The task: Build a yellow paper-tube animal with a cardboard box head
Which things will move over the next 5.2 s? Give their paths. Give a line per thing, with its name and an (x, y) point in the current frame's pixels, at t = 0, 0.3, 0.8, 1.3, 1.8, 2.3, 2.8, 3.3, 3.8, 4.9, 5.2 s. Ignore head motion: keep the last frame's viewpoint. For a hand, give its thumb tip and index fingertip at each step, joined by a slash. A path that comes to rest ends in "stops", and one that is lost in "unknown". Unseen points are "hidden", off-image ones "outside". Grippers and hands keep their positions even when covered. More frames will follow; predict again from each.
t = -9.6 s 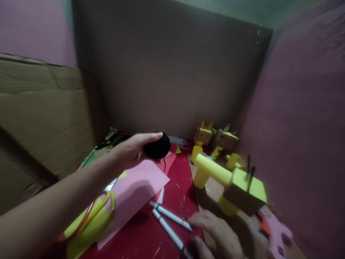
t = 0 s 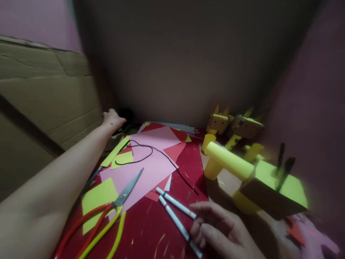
strand of black yarn: (151, 148) (151, 148) (151, 150) (150, 151) (151, 159) (158, 172) (175, 189) (175, 188) (176, 183) stops
left hand: (133, 115)/(131, 121) (134, 144)/(135, 143) (131, 162)/(129, 165) (136, 161)/(135, 161) (145, 179)/(141, 181) (150, 185)/(159, 174) (169, 212)/(169, 214) (163, 205)/(162, 206) (167, 188)/(162, 192) (166, 185)/(155, 195) (165, 185)/(157, 195)
right hand: (201, 231)/(189, 213) (200, 232)/(192, 221) (228, 253)/(215, 239) (179, 216)/(177, 217) (161, 192)/(154, 173) (160, 179)/(164, 186) (182, 201)/(186, 199) (186, 198)/(190, 202) (181, 203)/(186, 208) (178, 201)/(184, 208) (179, 203)/(181, 207)

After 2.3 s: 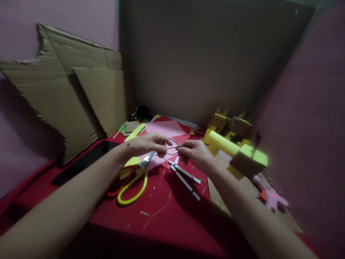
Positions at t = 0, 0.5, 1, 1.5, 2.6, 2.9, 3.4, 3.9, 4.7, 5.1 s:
strand of black yarn: (172, 147) (185, 156) (184, 157) (185, 154) (183, 155) (184, 154) (198, 153) (190, 150) (189, 157) (192, 157)
left hand: (168, 151)/(173, 147) (182, 167)/(181, 169) (178, 162)/(176, 165) (181, 152)/(177, 156) (181, 150)/(173, 156) (182, 149)/(175, 155) (199, 152)/(199, 151) (192, 141)/(190, 141) (185, 147)/(187, 148) (185, 149)/(188, 150)
right hand: (176, 148)/(178, 153) (194, 155)/(194, 159) (194, 158)/(196, 164) (190, 162)/(192, 167) (188, 161)/(191, 168) (189, 161)/(189, 167) (199, 160)/(195, 160) (199, 158)/(199, 160) (199, 162)/(204, 165) (201, 162)/(206, 164)

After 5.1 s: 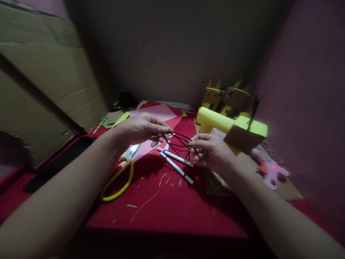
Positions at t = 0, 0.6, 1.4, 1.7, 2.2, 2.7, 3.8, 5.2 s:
strand of black yarn: (180, 141) (180, 140) (176, 144) (176, 144) (175, 145) (178, 152) (182, 144) (182, 141)
left hand: (169, 133)/(173, 133) (166, 132)/(169, 134) (160, 138)/(161, 143) (160, 138)/(160, 144) (157, 140)/(157, 145) (176, 143)/(179, 142) (180, 137)/(180, 139) (183, 135)/(179, 139)
right hand: (188, 144)/(194, 145) (189, 144)/(196, 146) (186, 149)/(189, 151) (186, 149)/(188, 154) (184, 148)/(189, 156) (184, 153)/(187, 160) (183, 145)/(188, 151) (184, 144)/(189, 145)

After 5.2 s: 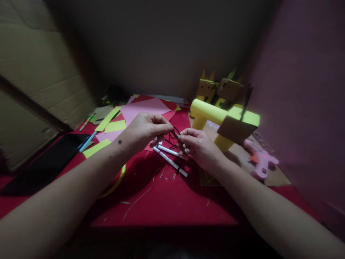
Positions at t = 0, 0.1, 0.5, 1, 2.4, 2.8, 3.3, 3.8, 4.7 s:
strand of black yarn: (174, 135) (174, 134) (175, 135) (178, 133) (172, 128) (170, 131) (171, 127) (171, 124) (179, 146)
left hand: (175, 128)/(171, 132) (174, 128)/(170, 133) (172, 130)/(170, 133) (169, 141)/(165, 144) (158, 127)/(156, 130) (154, 126)/(155, 131) (156, 120)/(156, 122) (157, 116)/(156, 118) (180, 151)/(184, 149)
right hand: (176, 137)/(181, 139) (176, 136)/(182, 138) (180, 134)/(185, 135) (186, 129)/(191, 131) (185, 131)/(190, 134) (182, 136)/(187, 139) (183, 132)/(187, 136) (184, 131)/(188, 135) (181, 145)/(181, 149)

